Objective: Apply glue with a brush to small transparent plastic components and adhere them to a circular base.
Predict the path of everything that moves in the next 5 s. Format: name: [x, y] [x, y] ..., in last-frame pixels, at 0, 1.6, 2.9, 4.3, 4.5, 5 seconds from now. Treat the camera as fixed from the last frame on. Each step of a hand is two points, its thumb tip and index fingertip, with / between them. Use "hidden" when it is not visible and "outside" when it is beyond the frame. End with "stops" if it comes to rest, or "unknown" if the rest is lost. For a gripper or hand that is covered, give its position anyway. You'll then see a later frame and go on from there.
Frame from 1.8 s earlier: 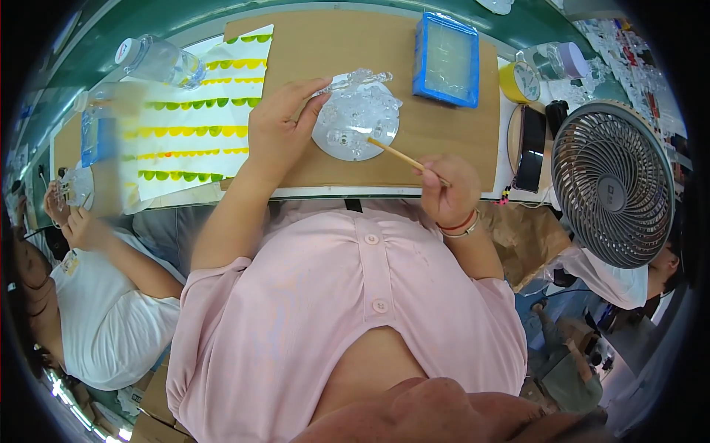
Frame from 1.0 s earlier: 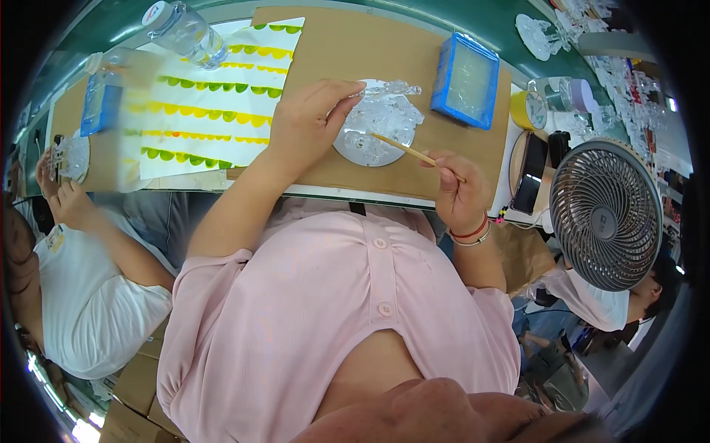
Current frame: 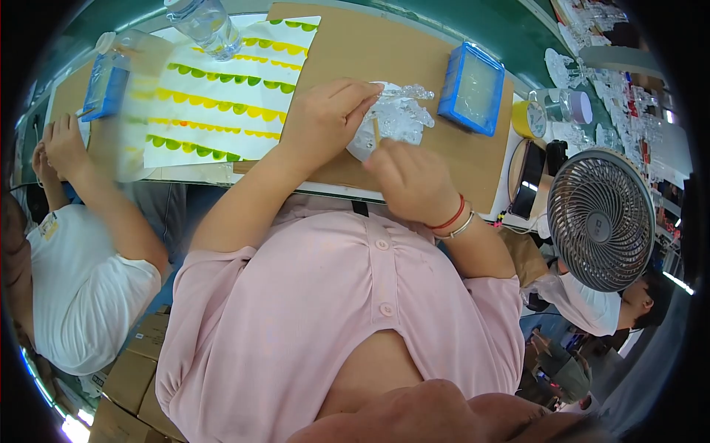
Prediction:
wooden-handled glue brush: [378, 142] [457, 133] [505, 136] [460, 153] [461, 155] [447, 173]
left hand: [370, 99]/[378, 89] [368, 95]/[371, 85] [356, 90]/[352, 76] [356, 91]/[354, 78] [360, 94]/[357, 81] [359, 98]/[355, 79]
right hand: [380, 160]/[378, 156] [471, 131]/[471, 132] [520, 145]/[518, 142] [473, 157]/[473, 152] [470, 165]/[472, 161] [462, 178]/[460, 173]

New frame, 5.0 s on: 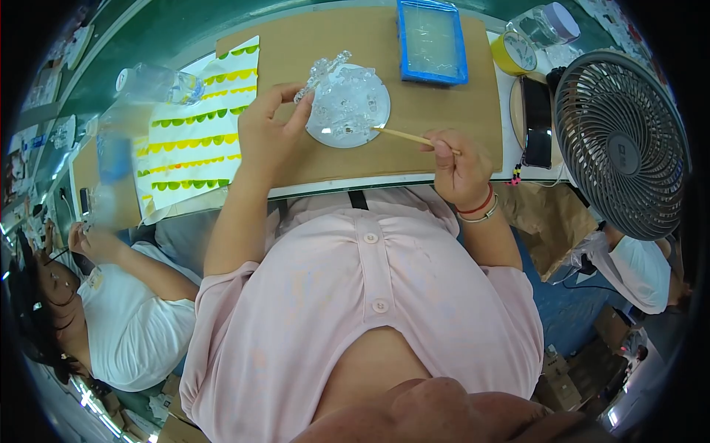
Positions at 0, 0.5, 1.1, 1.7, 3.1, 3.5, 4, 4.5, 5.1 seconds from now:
wooden-handled glue brush: [417, 138] [418, 136] [417, 146] [434, 125] [417, 142] [475, 92] [476, 81] [436, 107] [432, 97]
left hand: [308, 95]/[299, 80] [309, 104]/[330, 42] [327, 138]/[332, 73] [344, 142]/[336, 82] [364, 134]/[328, 87] [328, 118]/[307, 77] [318, 117]/[309, 100] stops
right hand: [435, 139]/[433, 135] [441, 137]/[439, 134] [444, 150]/[441, 144] [458, 133]/[456, 128] [439, 148]/[439, 144] [515, 112]/[512, 105] [499, 83]/[498, 82] [464, 106]/[458, 104] [456, 92]/[450, 93]

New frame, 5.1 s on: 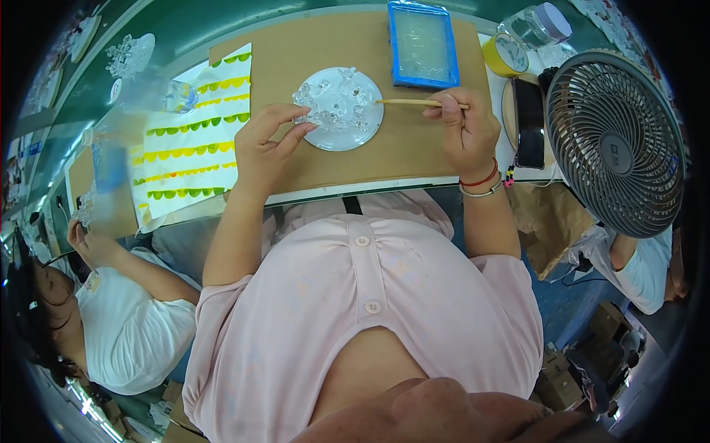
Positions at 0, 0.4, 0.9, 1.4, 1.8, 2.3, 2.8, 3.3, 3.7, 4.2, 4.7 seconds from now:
wooden-handled glue brush: [422, 102] [417, 105] [411, 134] [412, 141] [406, 147] [413, 135] [470, 83] [464, 81] [467, 116] [415, 146] [424, 125]
clear plastic ornament on round base: [132, 55] [132, 55] [132, 55] [132, 55] [132, 55] [132, 55] [255, 6] outside [270, 47] [266, 65] [266, 65]
left hand: [308, 126]/[303, 109] [310, 124]/[306, 109] [314, 125]/[307, 111] [320, 133]/[312, 113] [323, 141]/[315, 97] [334, 138]/[313, 95] outside outside [258, 34]/[245, 16] [323, 150]/[324, 118] [322, 138]/[324, 123]
right hand: [446, 97]/[439, 97] [441, 101]/[437, 101] [426, 133]/[428, 131] [431, 143]/[429, 139] [431, 151]/[427, 146] [430, 138]/[431, 138] [498, 81]/[494, 82] [491, 84]/[490, 82] [507, 126]/[502, 122] [438, 144]/[435, 140] [445, 128]/[443, 123]

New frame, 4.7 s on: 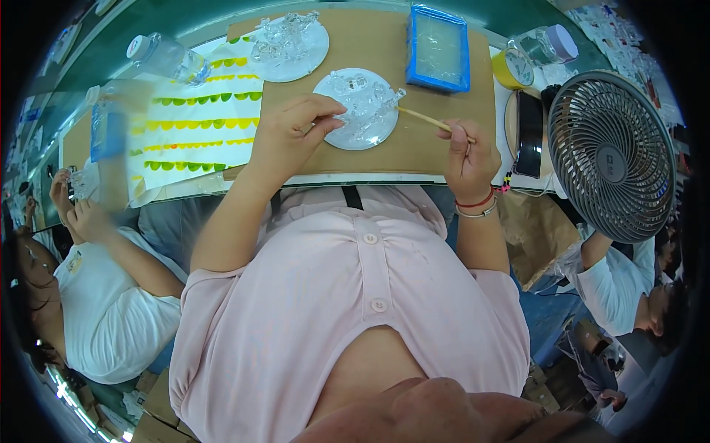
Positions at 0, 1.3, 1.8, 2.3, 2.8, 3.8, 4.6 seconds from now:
wooden-handled glue brush: [436, 123] [423, 164] [440, 145] [422, 169] [388, 169] [495, 151] [465, 85]
clear plastic ornament on round base: [356, 109] [367, 115] [366, 114] [367, 114] [369, 114] outside outside
left hand: [334, 124]/[339, 109] [367, 134]/[364, 126] [364, 134]/[362, 126] [362, 136]/[362, 124] [365, 137]/[364, 126] outside [271, 35]/[300, 27]
right hand: [456, 127]/[453, 123] [444, 173]/[443, 170] [466, 151]/[461, 148] [442, 177]/[440, 176] [407, 182]/[408, 178] [534, 215]/[533, 191] [488, 84]/[485, 85]

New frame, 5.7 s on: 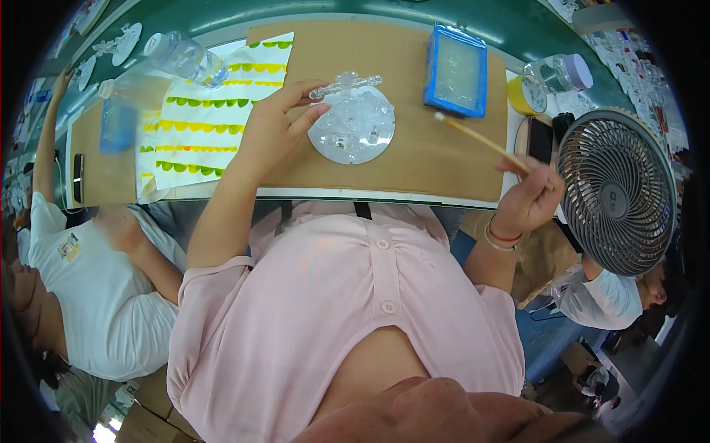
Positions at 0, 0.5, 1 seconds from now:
wooden-handled glue brush: [491, 145] [389, 164] [387, 152]
right hand: [539, 169]/[533, 161] [398, 186]/[404, 178] [400, 163]/[404, 158]

